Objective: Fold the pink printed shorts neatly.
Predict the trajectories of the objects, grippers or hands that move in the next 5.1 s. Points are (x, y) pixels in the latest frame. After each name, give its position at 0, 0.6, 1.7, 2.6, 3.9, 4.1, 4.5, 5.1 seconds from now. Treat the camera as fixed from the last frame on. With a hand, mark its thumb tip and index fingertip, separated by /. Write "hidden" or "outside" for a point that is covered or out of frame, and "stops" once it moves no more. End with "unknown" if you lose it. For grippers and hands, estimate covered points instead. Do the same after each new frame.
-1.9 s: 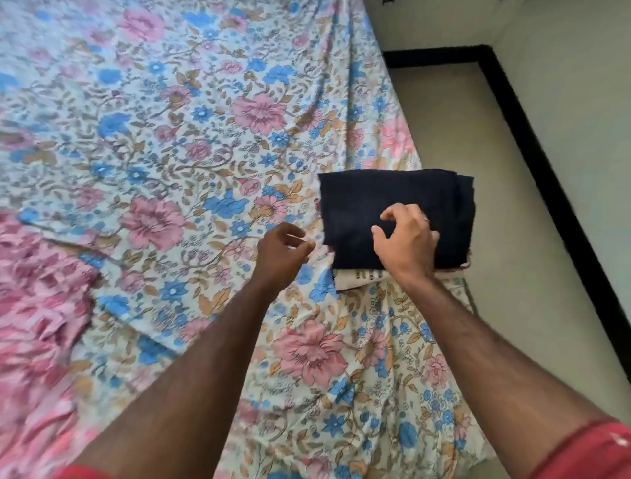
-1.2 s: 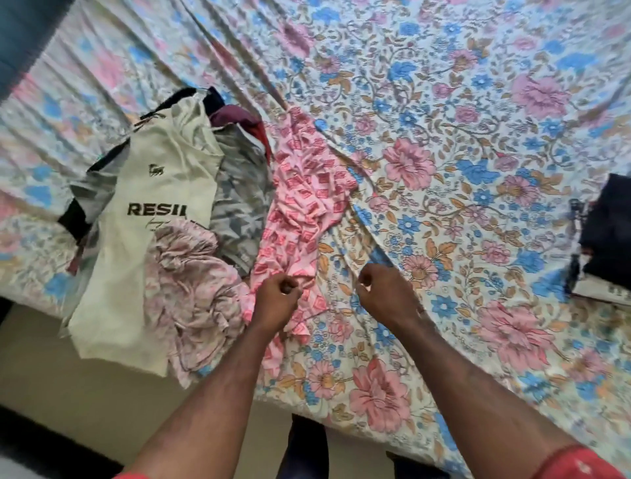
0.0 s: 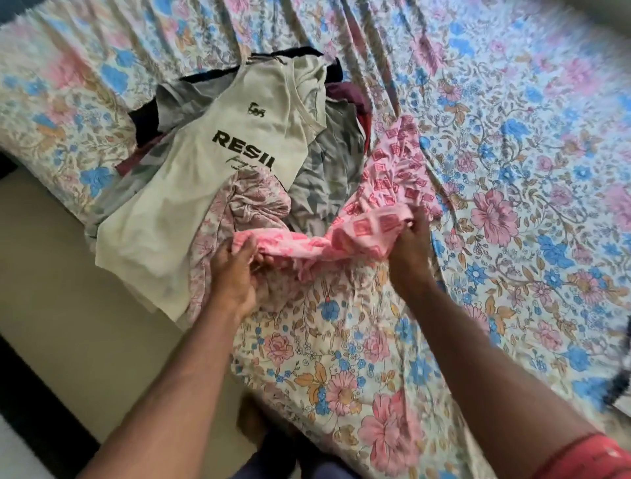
pink diamond-print shorts: (370, 222) (366, 229) (351, 214) (417, 185) (349, 210) (346, 219) (300, 219) (218, 99)
left hand: (252, 241)/(251, 237) (257, 282)/(249, 277) (387, 260)/(387, 235) (617, 194)/outside (502, 402)/(417, 362) (431, 431)/(343, 417) (144, 276)/(157, 296) unknown
right hand: (390, 222)/(390, 209) (361, 269)/(356, 266) (431, 209)/(432, 211) outside outside outside (469, 78)/(451, 68) outside

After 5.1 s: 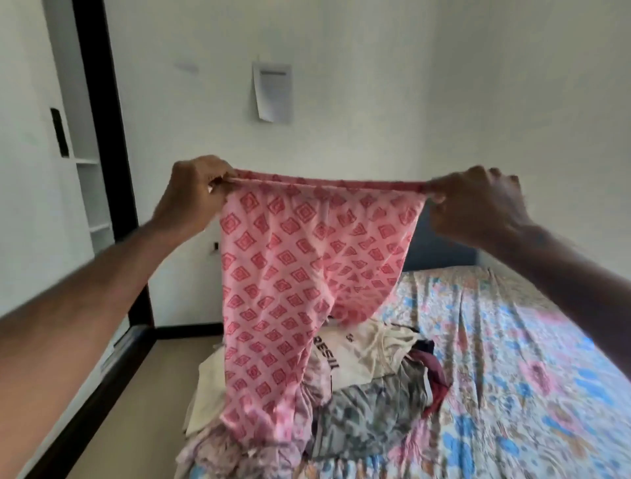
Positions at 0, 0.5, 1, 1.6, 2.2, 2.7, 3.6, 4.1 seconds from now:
pink diamond-print shorts: (301, 281) (318, 435) (314, 416) (306, 270) outside outside outside outside
left hand: (228, 198)/(232, 195) outside (234, 388)/(237, 387) (251, 203)/(244, 186) outside outside (251, 412)/(253, 427) (251, 427)/(254, 431)
right hand: (437, 216)/(412, 201) outside (373, 385)/(383, 391) (418, 214)/(417, 211) outside outside (281, 387)/(281, 377) (261, 460)/(267, 450)

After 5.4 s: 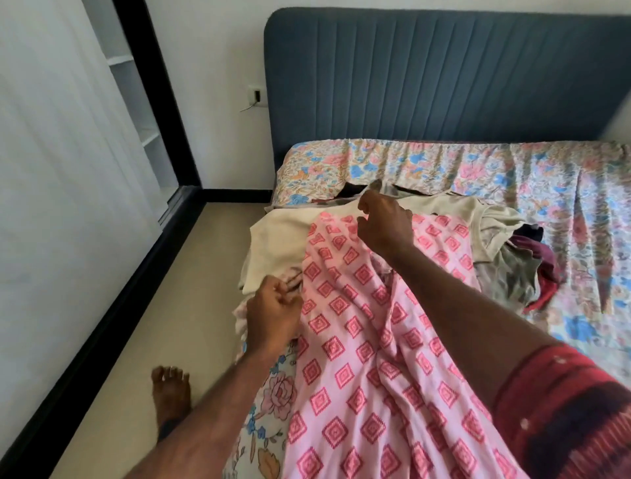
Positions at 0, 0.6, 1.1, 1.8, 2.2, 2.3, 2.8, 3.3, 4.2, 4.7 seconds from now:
pink diamond-print shorts: (380, 346) (359, 372) (372, 363) (450, 362) (468, 395) (475, 404) (496, 445) outside outside outside
left hand: (302, 303)/(292, 303) (295, 395)/(285, 406) (310, 401)/(313, 402) (542, 446)/(519, 444) outside/(512, 448) outside/(509, 459) outside outside outside outside
right hand: (362, 223)/(359, 211) (298, 250)/(300, 241) (323, 231)/(324, 214) (467, 285)/(464, 257) (479, 339)/(479, 309) (495, 373)/(492, 341) (520, 439)/(525, 425) outside outside outside

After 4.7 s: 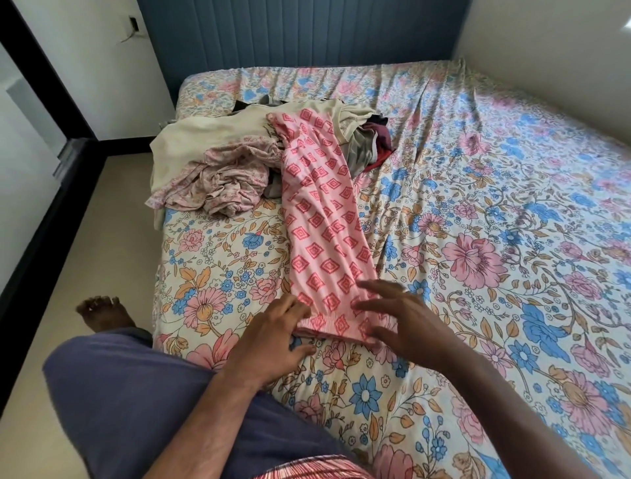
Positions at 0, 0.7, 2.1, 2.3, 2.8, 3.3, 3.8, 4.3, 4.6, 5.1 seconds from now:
pink diamond-print shorts: (323, 222) (319, 226) (314, 216) (315, 218) (316, 219) (317, 239) (317, 229) (317, 254) stops
left hand: (320, 347)/(312, 306) (300, 344)/(301, 328) (304, 263)/(292, 240) (309, 289)/(293, 244) (285, 296)/(291, 260) (269, 243)/(266, 275) (288, 231)/(277, 241) (261, 271)/(265, 268) (268, 237)/(265, 240) (273, 213)/(279, 234)
right hand: (364, 329)/(349, 302) (363, 335)/(346, 321) (346, 263)/(346, 241) (342, 279)/(343, 250) (362, 292)/(348, 271) (367, 236)/(366, 267) (351, 236)/(360, 230) (363, 272)/(360, 260) (357, 249)/(368, 245) (347, 225)/(357, 233)

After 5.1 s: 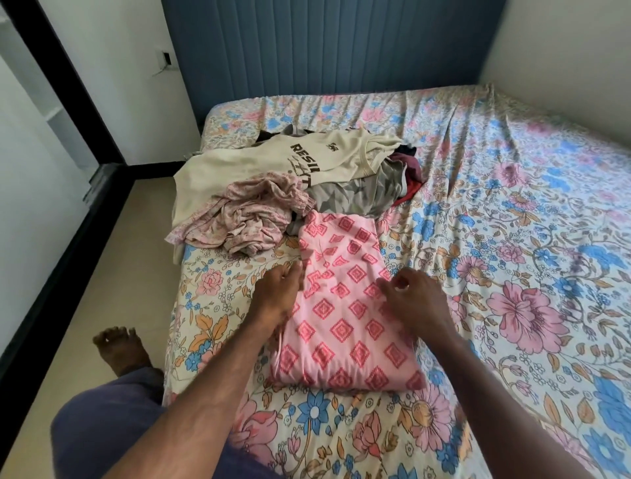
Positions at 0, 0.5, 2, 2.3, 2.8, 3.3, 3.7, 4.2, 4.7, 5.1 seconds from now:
pink diamond-print shorts: (342, 301) (345, 304) (345, 303) (341, 302) (341, 301) (347, 280) (349, 275) (341, 270) stops
left hand: (297, 258)/(303, 280) (306, 238)/(305, 240) (304, 270)/(306, 251) (275, 347)/(283, 302) (283, 358)/(300, 325) (286, 256)/(310, 268) (316, 230)/(300, 255) (294, 243)/(296, 257) (309, 299)/(302, 287) (305, 302)/(303, 280)
right hand: (378, 272)/(389, 281) (358, 229)/(360, 235) (377, 249)/(371, 229) (397, 356)/(381, 313) (395, 357)/(370, 327) (402, 258)/(390, 284) (386, 240)/(391, 262) (390, 246)/(395, 253) (370, 308)/(381, 313) (374, 311)/(387, 311)

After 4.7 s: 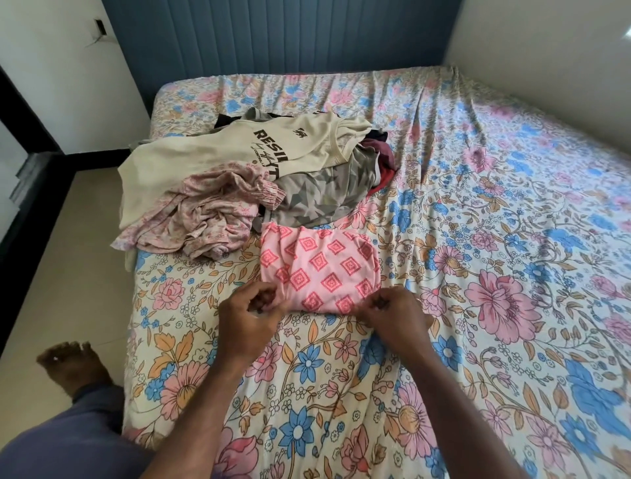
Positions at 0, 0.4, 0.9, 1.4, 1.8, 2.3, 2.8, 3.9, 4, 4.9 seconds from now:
pink diamond-print shorts: (319, 271) (320, 271) (321, 270) (323, 270) (321, 272) (348, 273) (474, 407) hidden hidden hidden
left hand: (284, 304)/(276, 291) (280, 308)/(276, 284) (263, 303)/(266, 290) (272, 259)/(259, 268) (304, 253)/(285, 264) (332, 273)/(323, 253) (442, 383)/(434, 326) outside outside (374, 239)/(372, 238)
right hand: (350, 308)/(362, 313) (355, 312)/(367, 310) (385, 306)/(391, 307) (379, 257)/(385, 256) (346, 255)/(360, 269) (384, 281)/(384, 279) outside/(549, 424) unknown

